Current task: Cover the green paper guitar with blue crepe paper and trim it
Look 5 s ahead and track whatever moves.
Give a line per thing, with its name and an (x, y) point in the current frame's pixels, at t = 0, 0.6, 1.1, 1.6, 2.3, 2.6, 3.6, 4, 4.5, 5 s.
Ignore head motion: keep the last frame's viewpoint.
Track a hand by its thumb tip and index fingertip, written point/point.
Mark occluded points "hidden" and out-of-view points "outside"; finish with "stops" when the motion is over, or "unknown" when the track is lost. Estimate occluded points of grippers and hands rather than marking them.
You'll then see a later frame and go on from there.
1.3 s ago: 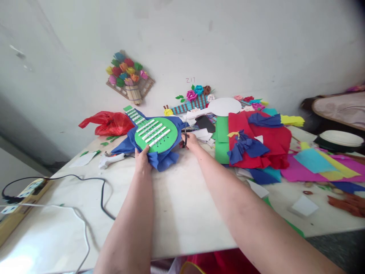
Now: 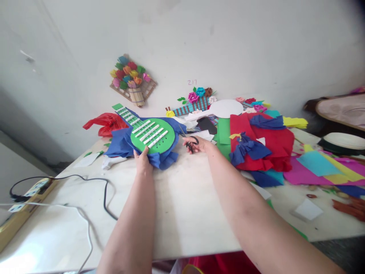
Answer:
black-handled scissors: (188, 140) (191, 140) (197, 130) (190, 142) (189, 139) stops
right hand: (182, 137)/(184, 145) (183, 135)/(187, 144) (191, 126)/(192, 133) (183, 141)/(188, 147) (183, 135)/(186, 144) (182, 134)/(186, 144) (181, 135)/(186, 141) (180, 137)/(186, 142) (185, 132)/(187, 142) (183, 135)/(189, 141)

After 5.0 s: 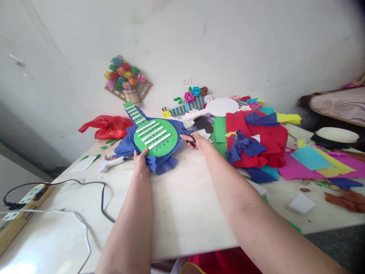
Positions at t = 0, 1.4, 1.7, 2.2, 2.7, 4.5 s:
green paper guitar with blue crepe paper: (153, 135) (155, 135) (155, 135) (157, 136) (158, 136) (169, 132)
left hand: (149, 148)/(141, 143) (150, 148)/(143, 143) (149, 148)/(143, 143) (149, 149)/(144, 143) (150, 149)/(144, 142) (163, 141)/(162, 151)

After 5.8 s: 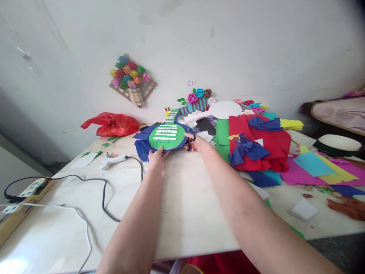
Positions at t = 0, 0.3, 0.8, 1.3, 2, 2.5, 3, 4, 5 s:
green paper guitar with blue crepe paper: (167, 134) (161, 130) (159, 128) (160, 128) (160, 128) (159, 129) (160, 130) (159, 131) (162, 133)
left hand: (163, 147)/(156, 144) (158, 146)/(151, 142) (156, 146)/(149, 144) (158, 146)/(150, 145) (158, 146)/(150, 145) (157, 147)/(150, 145) (157, 147)/(149, 146) (153, 149)/(146, 147) (151, 150)/(145, 147)

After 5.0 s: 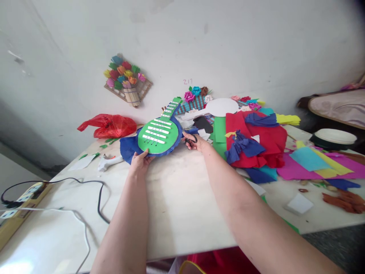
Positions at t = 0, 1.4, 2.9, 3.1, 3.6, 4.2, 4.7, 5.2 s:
right hand: (183, 132)/(183, 140) (183, 133)/(185, 140) (184, 132)/(188, 139) (185, 132)/(187, 139) (185, 136)/(187, 141) (187, 132)/(188, 140) stops

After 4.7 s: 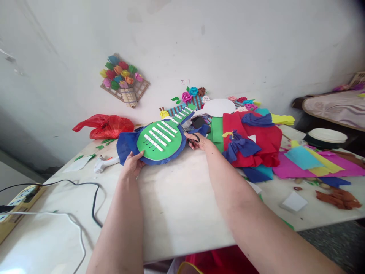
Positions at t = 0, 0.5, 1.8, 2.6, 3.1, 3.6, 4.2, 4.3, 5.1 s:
right hand: (184, 132)/(187, 141) (183, 132)/(188, 140) (184, 133)/(188, 141) (182, 136)/(186, 141) (182, 136)/(184, 142) (190, 137)/(190, 144) (188, 139)/(191, 145) stops

